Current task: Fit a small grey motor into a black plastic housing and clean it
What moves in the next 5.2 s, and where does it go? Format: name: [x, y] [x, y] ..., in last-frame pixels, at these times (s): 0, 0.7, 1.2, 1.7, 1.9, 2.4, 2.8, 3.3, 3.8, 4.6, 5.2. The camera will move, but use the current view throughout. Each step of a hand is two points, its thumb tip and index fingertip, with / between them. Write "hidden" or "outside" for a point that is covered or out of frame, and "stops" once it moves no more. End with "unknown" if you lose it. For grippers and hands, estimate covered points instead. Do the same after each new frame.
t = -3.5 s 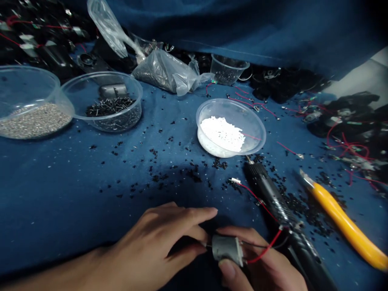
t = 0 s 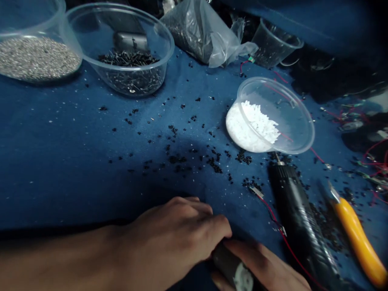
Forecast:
small grey motor with red and black wires: hidden [230, 265] [225, 263] [239, 280] [232, 255] hidden hidden hidden hidden hidden hidden
left hand: [211, 246]/[224, 250] [206, 240]/[226, 243] [204, 240]/[232, 234] [215, 265]/[224, 245] [210, 244]/[216, 232] [203, 239]/[210, 229] [207, 225]/[202, 214] [211, 227]/[208, 209] unknown

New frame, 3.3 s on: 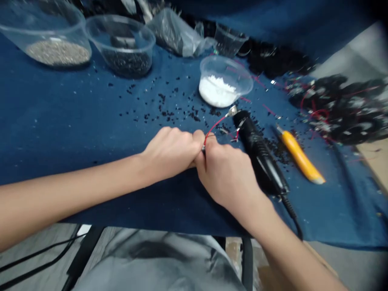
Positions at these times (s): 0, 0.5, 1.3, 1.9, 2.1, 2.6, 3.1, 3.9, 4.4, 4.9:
small grey motor with red and black wires: hidden hidden [257, 131] hidden outside outside [372, 97] hidden hidden [251, 155]
round black plastic housing: hidden hidden hidden hidden hidden hidden hidden [260, 37] [209, 132] [194, 142]
tiny white plastic gear: hidden hidden hidden hidden outside [380, 81] [360, 91] hidden hidden [244, 175]
right hand: [202, 151]/[206, 144] [198, 147]/[200, 148] [270, 117]/[240, 151] unknown

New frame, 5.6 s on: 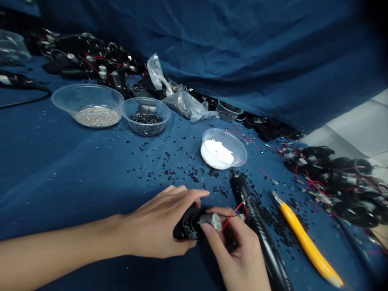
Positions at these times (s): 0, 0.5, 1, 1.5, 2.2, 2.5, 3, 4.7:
small grey motor with red and black wires: [210, 221] [205, 223] [223, 219] [222, 224] [235, 218] [236, 219] [235, 217] [194, 222]
round black plastic housing: [189, 225] [187, 224] [192, 224] [181, 230] [197, 223] [198, 209] [198, 209] [183, 224]
tiny white plastic gear: hidden hidden [207, 220] [206, 227] [219, 222] [221, 223] [221, 221] hidden
left hand: [189, 237]/[208, 195] [190, 239]/[210, 198] [197, 249]/[205, 211] [200, 224]/[200, 235] [198, 240]/[198, 232] [201, 234]/[209, 239] [197, 232]/[209, 242] [190, 236]/[207, 210]
right hand: [206, 222]/[205, 217] [203, 227]/[200, 216] [220, 219]/[218, 209] [223, 223]/[215, 214] [237, 215]/[225, 210] [239, 211]/[226, 209] [237, 212]/[226, 208] [192, 227]/[189, 220]

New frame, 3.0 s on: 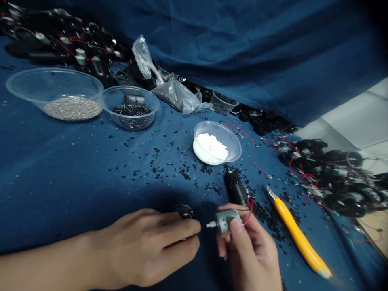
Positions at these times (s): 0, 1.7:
small grey motor with red and black wires: [227, 220] [182, 226]
round black plastic housing: [184, 213] [169, 230]
left hand: [183, 240]/[198, 249] [178, 241]/[196, 212]
right hand: [229, 215]/[217, 209] [180, 232]/[177, 224]

